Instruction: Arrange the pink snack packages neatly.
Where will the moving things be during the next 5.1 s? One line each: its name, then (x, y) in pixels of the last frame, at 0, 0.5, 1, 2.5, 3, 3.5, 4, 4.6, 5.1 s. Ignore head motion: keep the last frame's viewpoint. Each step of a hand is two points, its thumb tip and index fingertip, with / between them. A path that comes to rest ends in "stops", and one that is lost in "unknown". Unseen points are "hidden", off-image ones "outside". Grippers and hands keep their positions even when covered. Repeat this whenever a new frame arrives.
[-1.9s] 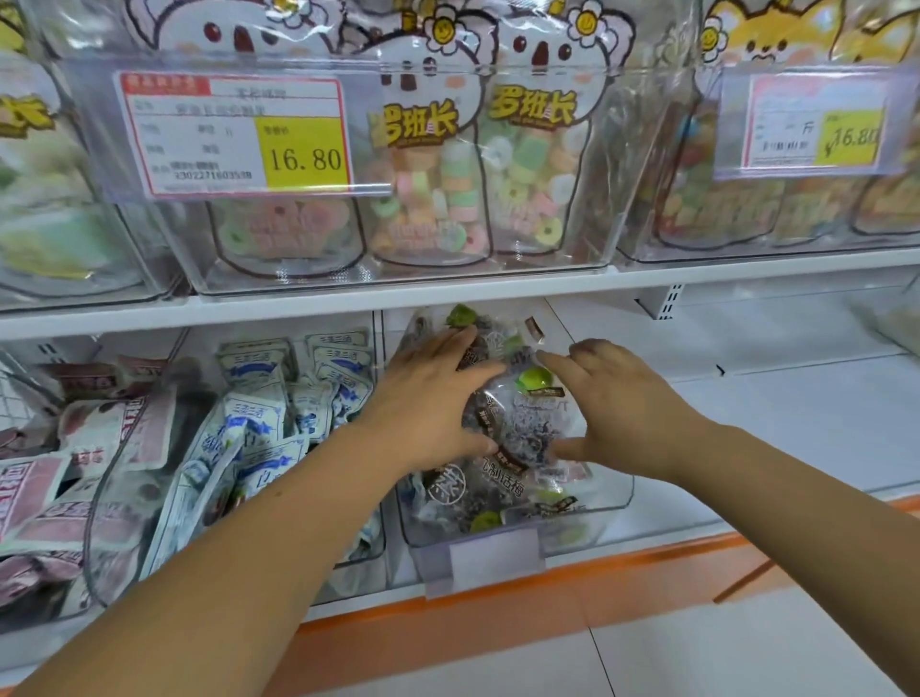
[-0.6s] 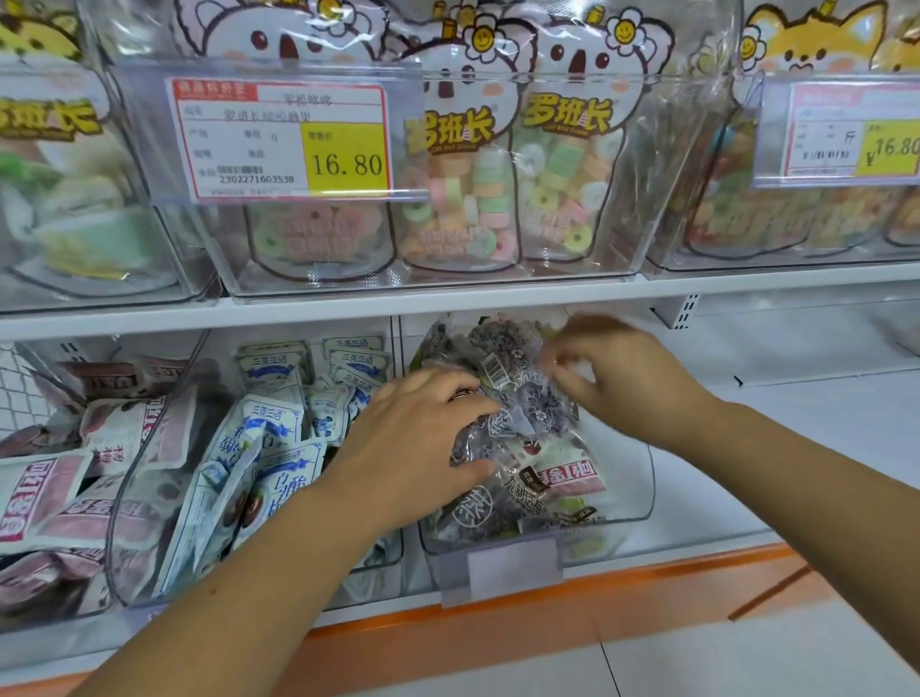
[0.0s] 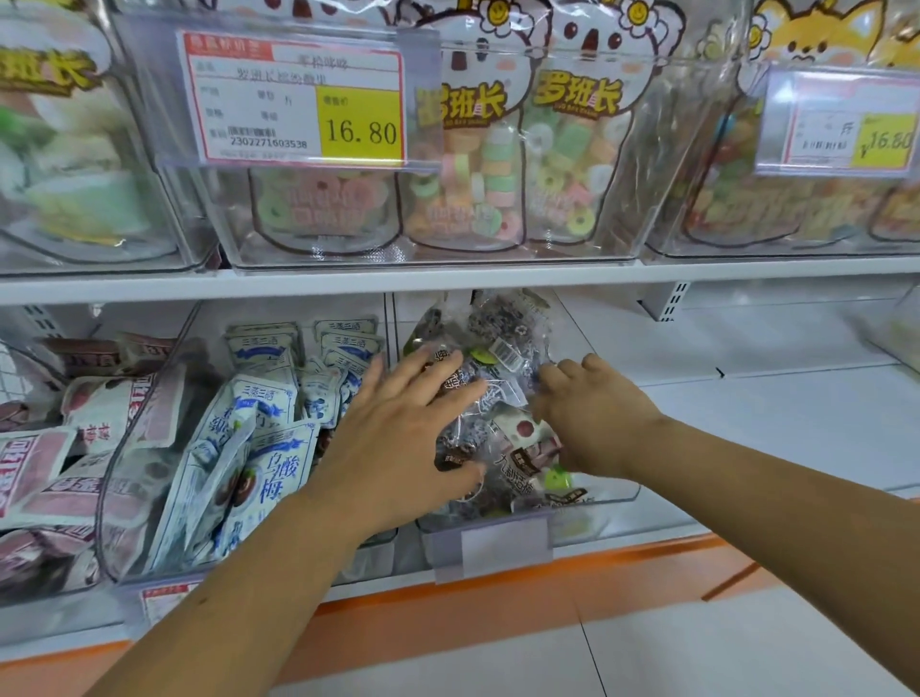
pink and white snack packet: (526, 440) (561, 443) (482, 385) (91, 405) outside outside stops
pink and white snack packet: hidden hidden hidden (270, 435) (68, 451) (82, 448) stops
bunch of clear dark plum packets: (492, 402) (497, 405) (489, 409) (489, 409) (489, 409) (489, 409) (482, 412) (495, 400) (488, 442)
left hand: (491, 455)/(489, 357) (492, 468)/(490, 363) (462, 396)/(445, 398) (100, 449)/(66, 378) outside (365, 457)/(360, 378) (432, 465)/(404, 363) (422, 474)/(401, 374) (444, 428)/(403, 304)
right hand: (549, 450)/(526, 400) (590, 431)/(559, 414) (572, 442)/(568, 444) (287, 383)/(270, 415) (52, 434)/(66, 420) (509, 432)/(475, 417) (450, 426)/(459, 380) (426, 456)/(438, 442) (496, 340)/(474, 354)

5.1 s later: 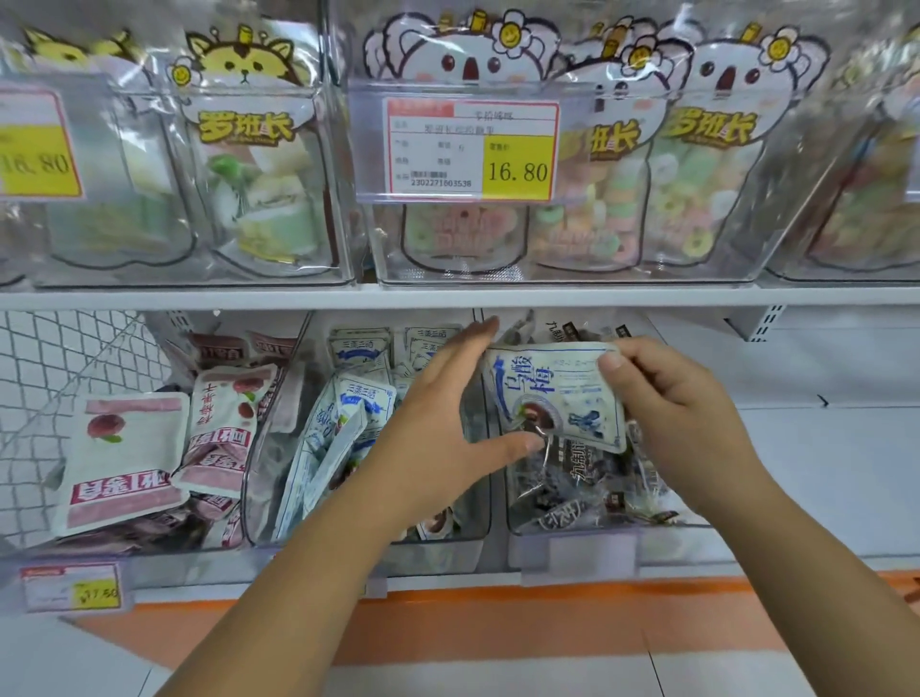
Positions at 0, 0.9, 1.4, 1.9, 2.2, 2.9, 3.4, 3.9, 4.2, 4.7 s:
blue and white snack packet: (558, 395) (435, 403) (435, 403) (435, 403) hidden hidden hidden hidden hidden hidden
blue and white snack packet: hidden hidden (514, 444) (540, 433) (558, 391) (422, 355) stops
bunch of clear dark plum packets: (589, 453) (578, 416) (575, 419) (572, 416) (572, 416) (570, 413) (570, 417) (590, 430) stops
left hand: (544, 435)/(511, 317) (527, 481)/(484, 385) (520, 493)/(484, 394) (531, 484)/(490, 367) (546, 453)/(513, 342) (534, 447)/(515, 366) (535, 464)/(508, 362) (539, 468)/(516, 362) (531, 470)/(521, 394) (529, 469)/(522, 394)
right hand: (599, 355)/(579, 367) (506, 499)/(508, 445) (531, 478)/(523, 433) (559, 409)/(546, 425) (605, 359)/(581, 363) (522, 471)/(508, 418) (502, 424)/(493, 403) (524, 425)/(512, 405) (543, 415)/(521, 405) (531, 425)/(545, 408)

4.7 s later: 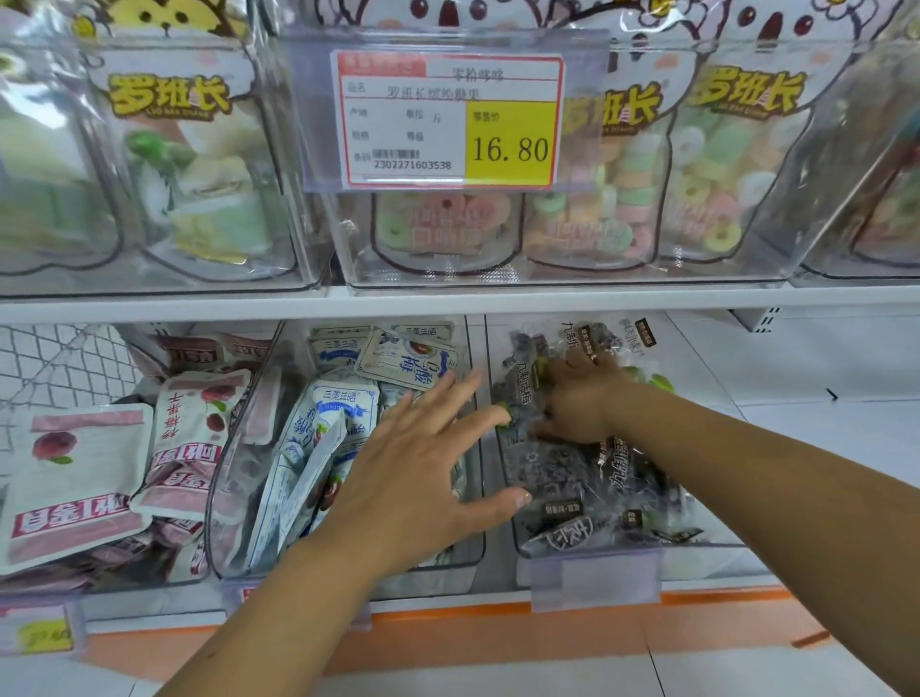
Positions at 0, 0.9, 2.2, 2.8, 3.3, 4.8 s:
blue and white snack packet: hidden (543, 385) (420, 376) stops
bunch of clear dark plum packets: (589, 438) (614, 458) (569, 437) (575, 431) (572, 448) (586, 436)
left hand: (527, 489)/(518, 402) (545, 477)/(516, 375) (500, 458)/(486, 371) (540, 437)/(526, 364) (591, 439)/(592, 403) (579, 421)/(643, 410)
right hand: (528, 429)/(542, 409) (570, 352)/(575, 354) (577, 417)/(565, 368) (580, 428)/(553, 380) (691, 450)/(680, 386) (694, 442)/(674, 415)

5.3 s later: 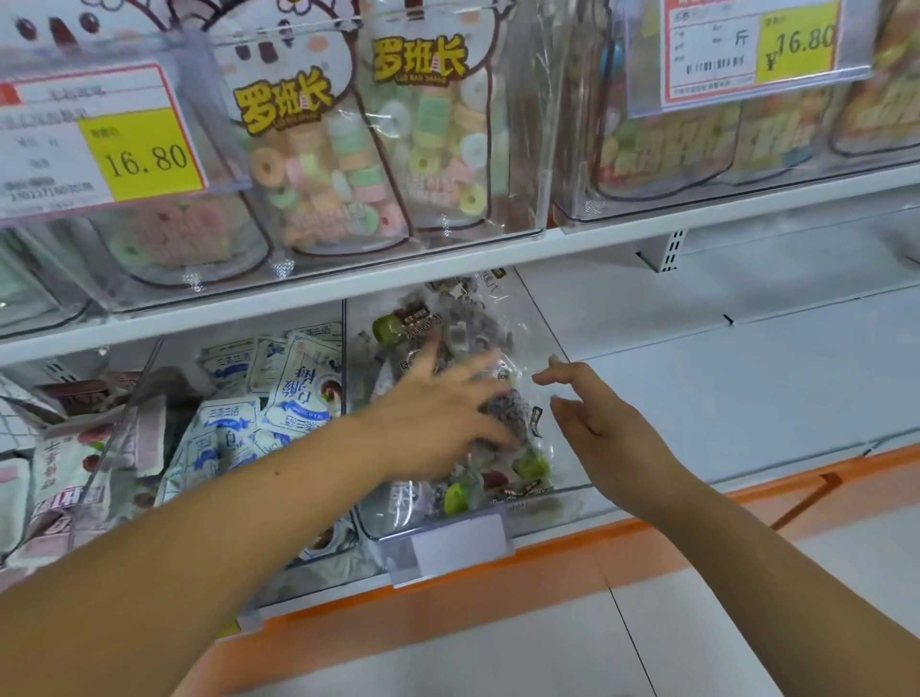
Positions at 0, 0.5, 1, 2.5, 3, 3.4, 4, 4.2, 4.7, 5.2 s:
pink and white snack packet: hidden hidden (459, 386) (311, 449) (287, 460) (224, 487) (26, 536) outside (29, 501) (29, 501)
blue and white snack packet: hidden hidden hidden hidden (478, 459) (463, 391) (226, 424) stops
bunch of clear dark plum packets: (457, 402) (456, 400) (433, 442) (453, 404) (421, 420) (421, 420) (421, 420) (421, 420) (421, 420) (445, 410)
left hand: (466, 447)/(524, 434) (502, 471)/(513, 463) (443, 357)/(448, 354) (303, 421)/(302, 404) (277, 435)/(276, 419) (208, 460)/(209, 443) outside outside (249, 489)/(255, 423) (386, 480)/(355, 381)
right hand: (558, 397)/(535, 383) (550, 400)/(531, 382) (457, 426)/(458, 366) (498, 478)/(495, 480) (484, 411)/(481, 431) (507, 353)/(499, 367) (276, 448)/(286, 404) (273, 468)/(285, 425) (434, 423)/(408, 407) (439, 403)/(433, 338)

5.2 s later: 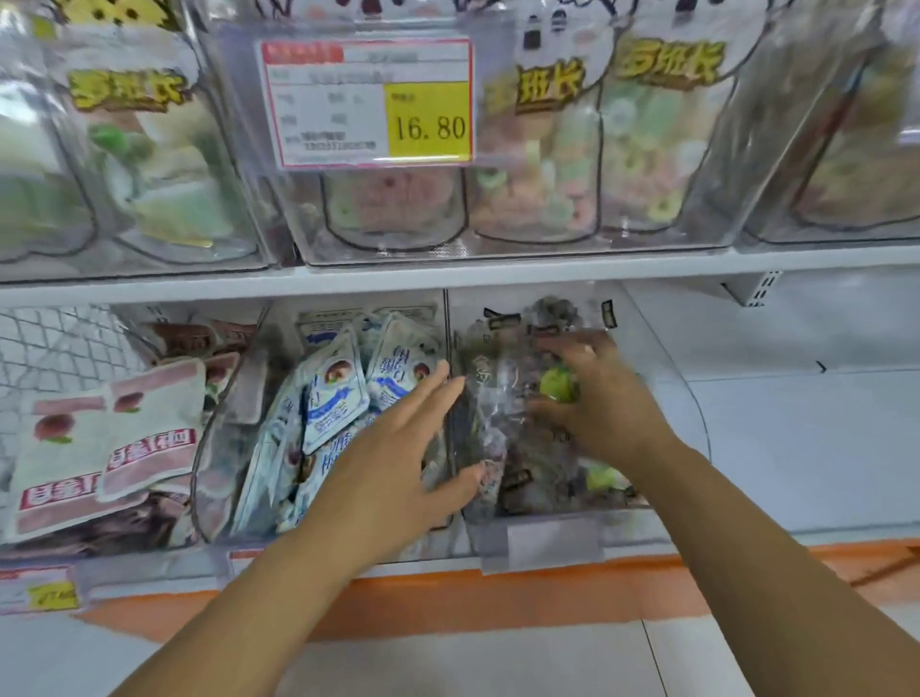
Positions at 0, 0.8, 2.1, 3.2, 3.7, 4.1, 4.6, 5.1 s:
bunch of clear dark plum packets: (539, 410) (531, 403) (534, 399) (547, 398) (558, 397) (552, 396) (566, 420) (566, 420)
left hand: (488, 468)/(468, 366) (484, 490)/(466, 375) (478, 487)/(466, 378) (591, 463)/(553, 385) (618, 523)/(550, 415) (609, 518)/(541, 440) (627, 513)/(567, 426) (469, 426)/(446, 368)
right hand: (529, 402)/(532, 337) (478, 440)/(554, 478) (523, 397)/(550, 279) (584, 380)/(550, 374) (516, 400)/(510, 406) (491, 440)/(515, 419) (500, 408)/(515, 390) (474, 402)/(478, 374)

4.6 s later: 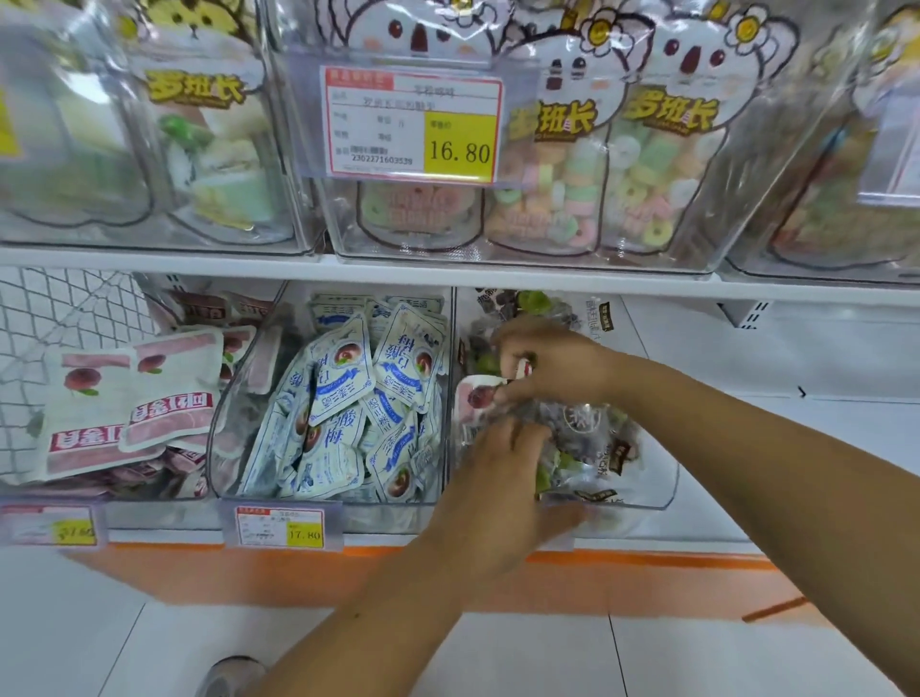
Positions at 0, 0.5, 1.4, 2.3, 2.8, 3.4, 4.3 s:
pink and white snack packet: (486, 398) (479, 393) (180, 350) stops
bunch of clear dark plum packets: (561, 402) (561, 402) (527, 400) (542, 414) (535, 416) stops
left hand: (602, 505)/(555, 422) (467, 412)/(451, 358) (445, 428)/(434, 351) (471, 415)/(464, 340) (472, 421)/(466, 342) (473, 420)/(468, 344) (545, 403)/(558, 353)
right hand: (495, 400)/(511, 385) (473, 390)/(480, 366) (521, 411)/(521, 373) (496, 370)/(499, 348) (484, 389)/(504, 337) (554, 474)/(524, 377) (639, 453)/(658, 378)

